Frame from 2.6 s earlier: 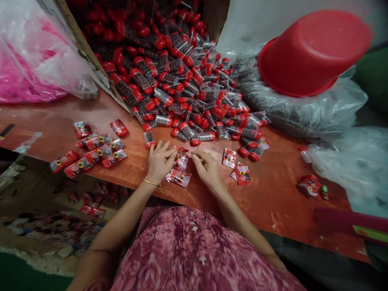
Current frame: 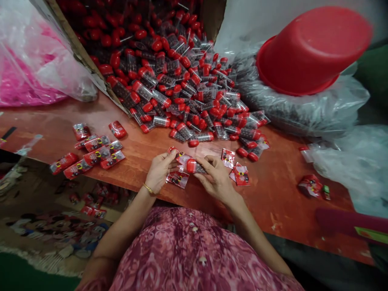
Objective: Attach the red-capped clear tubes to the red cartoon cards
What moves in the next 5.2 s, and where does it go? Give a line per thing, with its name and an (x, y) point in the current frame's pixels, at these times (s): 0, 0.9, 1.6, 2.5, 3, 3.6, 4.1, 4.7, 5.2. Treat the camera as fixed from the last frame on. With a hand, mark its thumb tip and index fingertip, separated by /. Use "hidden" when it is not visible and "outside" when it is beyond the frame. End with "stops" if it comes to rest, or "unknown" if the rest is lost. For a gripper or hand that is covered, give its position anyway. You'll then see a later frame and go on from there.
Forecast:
red-capped clear tube: (195, 167) (188, 161) (185, 156) (178, 161) (140, 161) (101, 160) stops
red cartoon card: (178, 156) (177, 151) (174, 147) (168, 151) (134, 156) (97, 162) (101, 162) stops
right hand: (196, 174)/(193, 157) (186, 166)/(185, 152) (190, 163)/(187, 163) unknown

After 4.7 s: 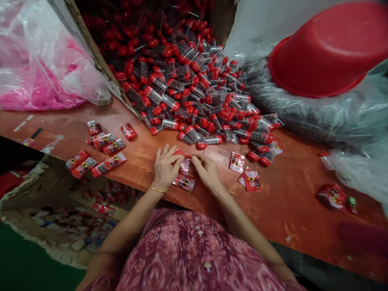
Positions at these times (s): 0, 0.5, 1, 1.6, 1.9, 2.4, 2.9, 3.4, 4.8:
red-capped clear tube: hidden hidden (193, 135) (204, 164) (205, 170) (216, 166) (207, 156) (209, 174) (181, 155)
red cartoon card: (184, 159) (180, 152) (171, 145) (184, 155) (186, 158) (191, 159) (194, 159) (191, 160) (173, 150)
left hand: (183, 158)/(186, 157) (181, 155)/(183, 161) (176, 142)/(174, 148) (187, 150)/(185, 156) (192, 155)/(190, 161) (195, 158)/(192, 164) (198, 158)/(193, 163) (193, 155)/(191, 161) (180, 151)/(180, 155)
right hand: (191, 158)/(189, 159) (187, 153)/(188, 165) (192, 139)/(193, 132) (210, 160)/(204, 167) (209, 163)/(207, 175) (219, 159)/(214, 165) (206, 155)/(208, 158) (213, 171)/(212, 174) (189, 157)/(190, 160)

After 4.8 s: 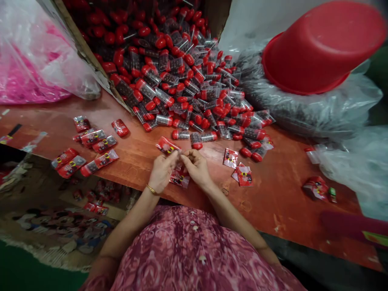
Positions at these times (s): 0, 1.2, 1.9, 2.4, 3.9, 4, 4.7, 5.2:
red-capped clear tube: (176, 152) (127, 145) stops
red cartoon card: (168, 147) (125, 145) stops
red-capped clear tube: (196, 141) (196, 141) (195, 152) (200, 169) (195, 161) (195, 160) (172, 157) (123, 156)
red cartoon card: hidden (178, 150) (175, 148) (181, 155) (188, 152) (187, 154) (163, 156) (120, 157)
red-capped clear tube: (181, 135) (181, 135) (181, 135) (181, 135) (181, 135) (181, 135) (181, 135) (191, 145)
left hand: (175, 148)/(174, 152) (181, 153)/(178, 150) (178, 147)/(174, 154) (187, 156)/(181, 163) (200, 170)/(196, 166) (196, 163)/(195, 162) (173, 155)/(175, 158) (173, 154)/(171, 150)
right hand: (184, 154)/(185, 157) (187, 153)/(188, 164) (196, 151)/(194, 148) (199, 169)/(194, 169) (201, 163)/(196, 162) (199, 162)/(194, 163) (172, 158)/(181, 160) (190, 148)/(190, 142)

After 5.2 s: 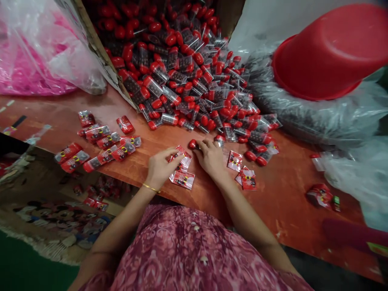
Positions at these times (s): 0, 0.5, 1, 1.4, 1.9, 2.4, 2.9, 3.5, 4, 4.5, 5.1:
red-capped clear tube: (196, 145) (200, 152) (203, 152) (203, 152) (203, 152) (202, 150) (201, 169) (202, 171) (201, 172) (202, 170) (201, 164)
red cartoon card: (182, 157) (184, 157) (187, 151) (193, 152) (187, 155) (183, 147) (189, 153) (192, 157) (191, 156) stops
left hand: (178, 153)/(175, 150) (184, 154)/(185, 152) (186, 156)/(184, 163) (190, 161)/(184, 148) (194, 157)/(192, 154) (187, 145)/(181, 159) (192, 149)/(187, 164) (193, 149)/(185, 164) (191, 150)/(181, 164) (192, 153)/(181, 167) (200, 158)/(198, 164)
right hand: (195, 148)/(195, 142) (193, 157)/(192, 154) (196, 152)/(197, 166) (205, 153)/(205, 166) (196, 155)/(193, 166) (204, 156)/(202, 151) (207, 167)/(199, 169) (207, 168)/(199, 172) (205, 168)/(199, 173) (207, 166)/(200, 171) (203, 161)/(196, 161)

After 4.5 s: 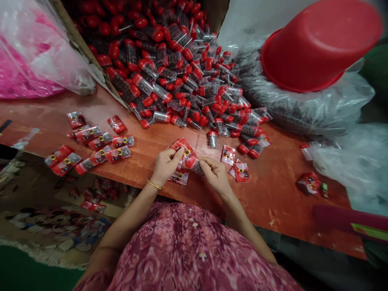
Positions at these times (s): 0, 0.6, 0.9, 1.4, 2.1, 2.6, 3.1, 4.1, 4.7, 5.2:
red-capped clear tube: (120, 154) (120, 154) (120, 154) (120, 154) (120, 154) (120, 154) (121, 149) (124, 141) stops
red cartoon card: (117, 154) (117, 154) (117, 154) (117, 154) (117, 154) (117, 154) (118, 150) (121, 142) stops
red-capped clear tube: (195, 165) (193, 159) (190, 158) (191, 150) (183, 149) (172, 149) (154, 152) (114, 160) stops
red cartoon card: (183, 150) (183, 149) (182, 151) (185, 147) (177, 145) (168, 144) (150, 150) (111, 161) stops
red-capped clear tube: (212, 139) (212, 139) (212, 139) (212, 139) (212, 139) (212, 139) (212, 139) (212, 139) (204, 147) (205, 166)
red cartoon card: hidden hidden hidden hidden hidden hidden (193, 146) (190, 146) (186, 146) (186, 151)
left hand: (184, 149)/(174, 164) (192, 154)/(191, 160) (192, 154)/(193, 156) (201, 154)/(199, 157) (186, 142)/(186, 147) (171, 146)/(175, 148) unknown
right hand: (200, 162)/(193, 166) (195, 156)/(189, 157) (193, 155)/(189, 156) (201, 150)/(198, 153) (191, 148)/(190, 146) (185, 150)/(180, 144) (194, 145)/(195, 155) (193, 149)/(197, 160) (204, 152)/(204, 145) (205, 172)/(204, 167)

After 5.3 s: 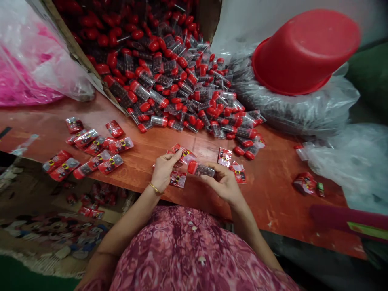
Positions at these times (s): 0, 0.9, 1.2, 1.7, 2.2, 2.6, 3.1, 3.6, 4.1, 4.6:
red-capped clear tube: (201, 169) (199, 164) (194, 160) (185, 158) (179, 156) (168, 155) (105, 158) stops
red cartoon card: (182, 154) (184, 150) (181, 149) (172, 148) (168, 149) (159, 150) (101, 159) stops
red-capped clear tube: hidden hidden hidden hidden (174, 125) (174, 125) (177, 127) (196, 146) stops
left hand: (185, 149)/(183, 159) (191, 155)/(189, 160) (191, 155)/(190, 159) (184, 152)/(185, 158) (180, 150)/(183, 153) (165, 149)/(169, 152) (155, 150)/(157, 148) (174, 158)/(177, 158) (176, 156)/(176, 157) (176, 151)/(177, 151)
right hand: (200, 175)/(199, 169) (198, 169)/(197, 162) (193, 164)/(192, 161) (185, 162)/(185, 161) (181, 162)/(179, 159) (173, 157)/(178, 161) (180, 135)/(175, 129) (193, 156)/(191, 152) (191, 159)/(188, 157) (187, 157)/(183, 157)

